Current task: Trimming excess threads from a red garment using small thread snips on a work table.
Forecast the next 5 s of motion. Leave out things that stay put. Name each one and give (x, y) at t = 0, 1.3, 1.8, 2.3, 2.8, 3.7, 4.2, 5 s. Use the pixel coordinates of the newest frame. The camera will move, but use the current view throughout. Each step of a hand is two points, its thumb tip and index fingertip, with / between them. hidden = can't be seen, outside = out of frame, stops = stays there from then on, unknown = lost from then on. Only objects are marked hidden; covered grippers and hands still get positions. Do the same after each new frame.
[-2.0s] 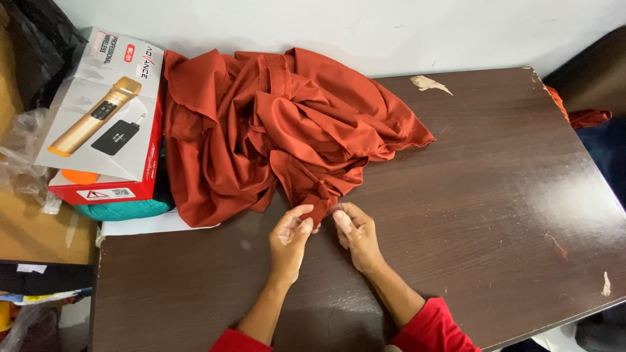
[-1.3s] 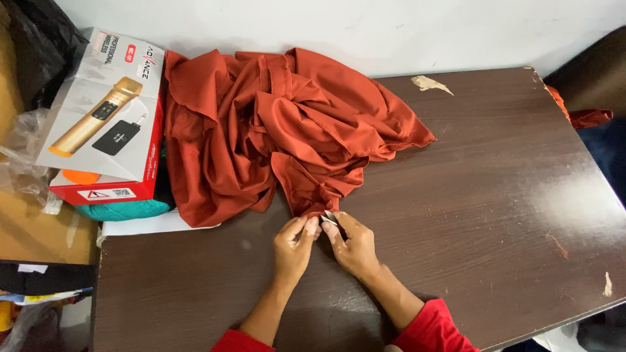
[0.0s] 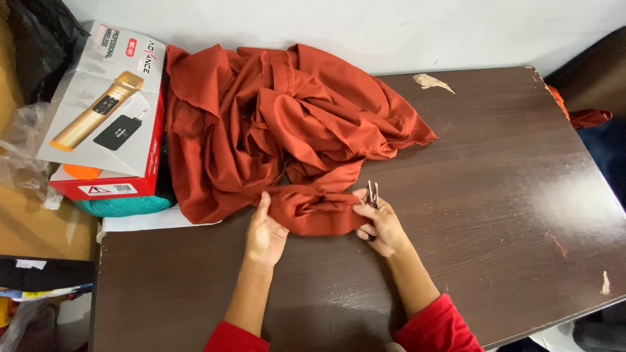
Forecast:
small thread snips: (373, 200) (332, 261) (324, 274) (337, 228) (338, 230) (349, 234) (330, 226) (343, 247)
left hand: (265, 186)/(282, 186) (286, 203)/(291, 201) (304, 211)/(304, 206) (302, 210)/(302, 205) (309, 213)/(306, 205) (319, 216)/(321, 205) (309, 216)/(310, 204) (315, 217)/(317, 212)
right hand: (354, 206)/(354, 197) (306, 253)/(311, 257) (308, 270)/(306, 276) (323, 231)/(335, 233) (325, 231)/(331, 227) (323, 233)/(337, 220) (309, 228)/(315, 209) (323, 241)/(327, 247)

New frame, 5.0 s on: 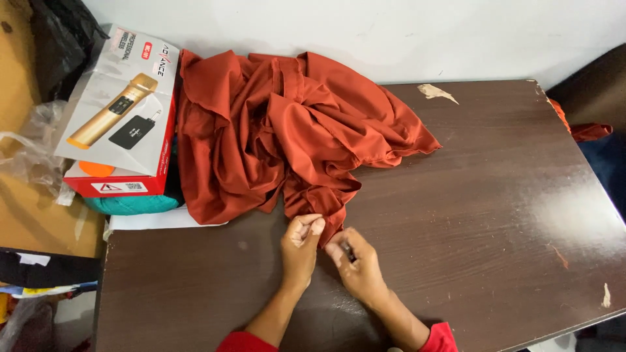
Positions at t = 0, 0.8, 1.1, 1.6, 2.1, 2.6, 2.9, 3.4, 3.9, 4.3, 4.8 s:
small thread snips: (347, 251) (342, 230) (343, 230) (344, 261) (340, 235) (359, 231) (346, 263) (357, 234) (329, 208) (330, 205) (341, 201)
left hand: (319, 221)/(321, 217) (324, 224)/(329, 218) (327, 225)/(331, 220) (324, 224)/(329, 218) (321, 218)/(323, 212) (326, 220)/(327, 214) (320, 217)/(321, 213) (331, 227)/(328, 213) (309, 210)/(304, 205) (304, 208)/(311, 210) (302, 207)/(296, 225)
right hand: (327, 245)/(331, 252) (338, 235)/(339, 230) (340, 233)/(338, 235) (325, 259)/(325, 261) (332, 243)/(343, 233) (340, 231)/(345, 232) (322, 267)/(324, 266) (338, 230)/(347, 212) (317, 196)/(319, 195) (316, 197)/(313, 201) (318, 198)/(322, 198)

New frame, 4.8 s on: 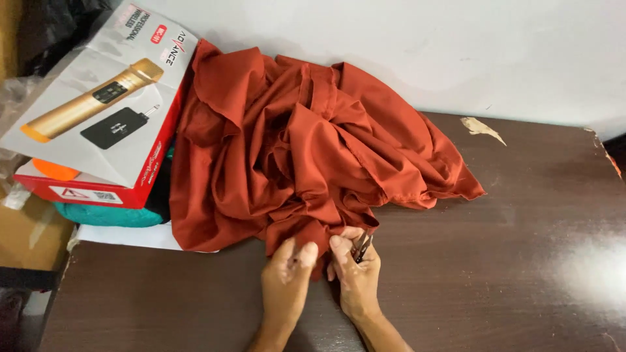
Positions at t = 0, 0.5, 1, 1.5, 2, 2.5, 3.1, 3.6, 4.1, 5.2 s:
small thread snips: (362, 247) (352, 254) (328, 256) (332, 252) (344, 274) (337, 264) (338, 258) (339, 256) (452, 293) (506, 311)
left hand: (312, 246)/(301, 267) (315, 246)/(303, 262) (301, 234)/(295, 239) (309, 240)/(304, 241) (314, 244)/(309, 244) (310, 237)/(306, 236) (318, 242)/(317, 245) (317, 243)/(314, 242) (324, 250)/(319, 235) (313, 251)/(315, 244)
right hand: (334, 239)/(338, 240) (331, 244)/(329, 247) (320, 258)/(328, 247) (326, 253)/(326, 250) (330, 253)/(331, 258) (330, 268)/(336, 261) (333, 262)/(334, 256) (335, 258)/(331, 260) (421, 298)/(419, 298) (519, 335)/(525, 313)

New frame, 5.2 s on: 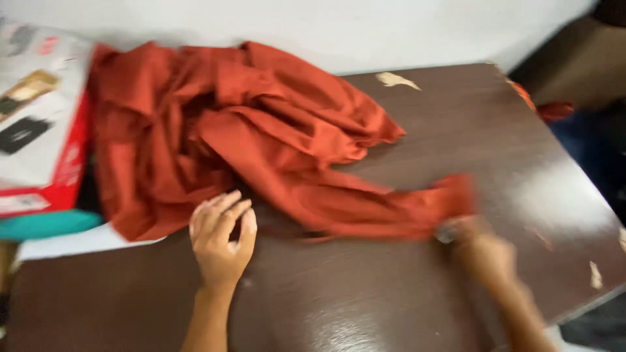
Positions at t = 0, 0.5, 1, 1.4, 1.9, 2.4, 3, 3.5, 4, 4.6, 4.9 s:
rust-red garment: (235, 142) (277, 142) (267, 143) (264, 155) (344, 146) (488, 131) (298, 94) (204, 122) (196, 130) stops
small thread snips: (447, 233) (396, 180) (191, 173) (206, 133) hidden hidden (450, 255) (374, 232) (279, 220) (255, 215) (320, 212)
left hand: (244, 210)/(245, 204) (181, 224)/(165, 210) (247, 237)/(243, 244) (249, 234)/(246, 244) (197, 231)/(199, 246) (471, 183)/(427, 82) (160, 37)/(143, 7) (299, 243)/(299, 232) (288, 284)/(295, 268) (237, 280)/(242, 271) (248, 227)/(264, 229)
right hand: (460, 249)/(461, 230) (388, 179)/(389, 171) (191, 177)/(183, 141) (192, 147)/(211, 116) unknown

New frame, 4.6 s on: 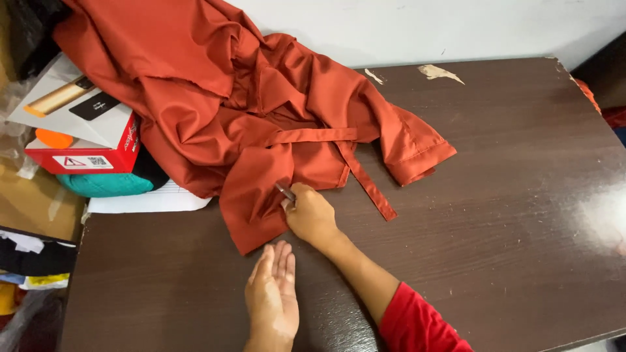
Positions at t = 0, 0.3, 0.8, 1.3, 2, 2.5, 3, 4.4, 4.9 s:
rust-red garment: (240, 108) (238, 106) (228, 102) stops
small thread snips: (287, 193) (348, 194) (334, 223) (341, 201) (330, 205) (329, 205) (341, 203) (343, 229) (330, 230)
left hand: (266, 248)/(271, 242) (280, 201)/(294, 205) (308, 203)/(314, 213) (301, 190)/(306, 196) (303, 193)/(308, 202) (305, 194)/(311, 204) (310, 197)/(315, 205) (310, 198)/(317, 197) (309, 199)/(327, 210)
right hand: (288, 201)/(295, 206) (322, 197)/(331, 209) (322, 216)/(318, 212) (333, 206)/(344, 198) (328, 209)/(335, 203) (327, 210)/(334, 205) (326, 208)/(340, 204) (315, 232)/(324, 228) (335, 226)/(321, 212)

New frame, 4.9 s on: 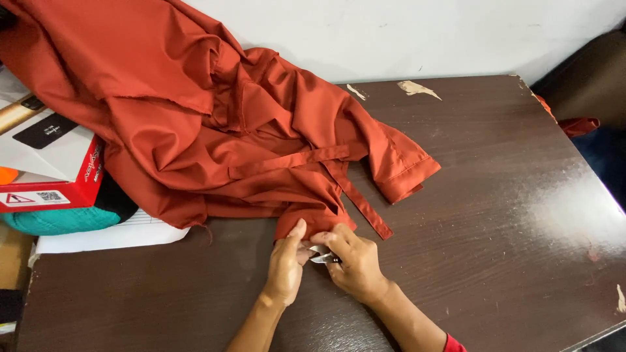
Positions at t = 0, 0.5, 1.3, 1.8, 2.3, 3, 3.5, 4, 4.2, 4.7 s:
small thread snips: (326, 257) (328, 268) (326, 258) (363, 240) (342, 238) (361, 219) (352, 229) (353, 244) (350, 242) (330, 280)
left hand: (301, 224)/(321, 234) (299, 221)/(327, 241) (306, 228)/(314, 253) (291, 224)/(310, 235) (301, 225)/(318, 236) (272, 239)/(293, 256) (293, 221)/(296, 223) (319, 237)/(320, 223) (321, 235)/(326, 235) (306, 223)/(313, 222)
right hand: (331, 252)/(316, 238) (316, 257)/(316, 250) (339, 254)/(322, 242) (347, 232)/(347, 230) (329, 241)/(333, 224) (336, 220)/(343, 234) (331, 232)/(314, 230) (331, 236)/(332, 226) (328, 236)/(332, 233) (303, 280)/(313, 280)

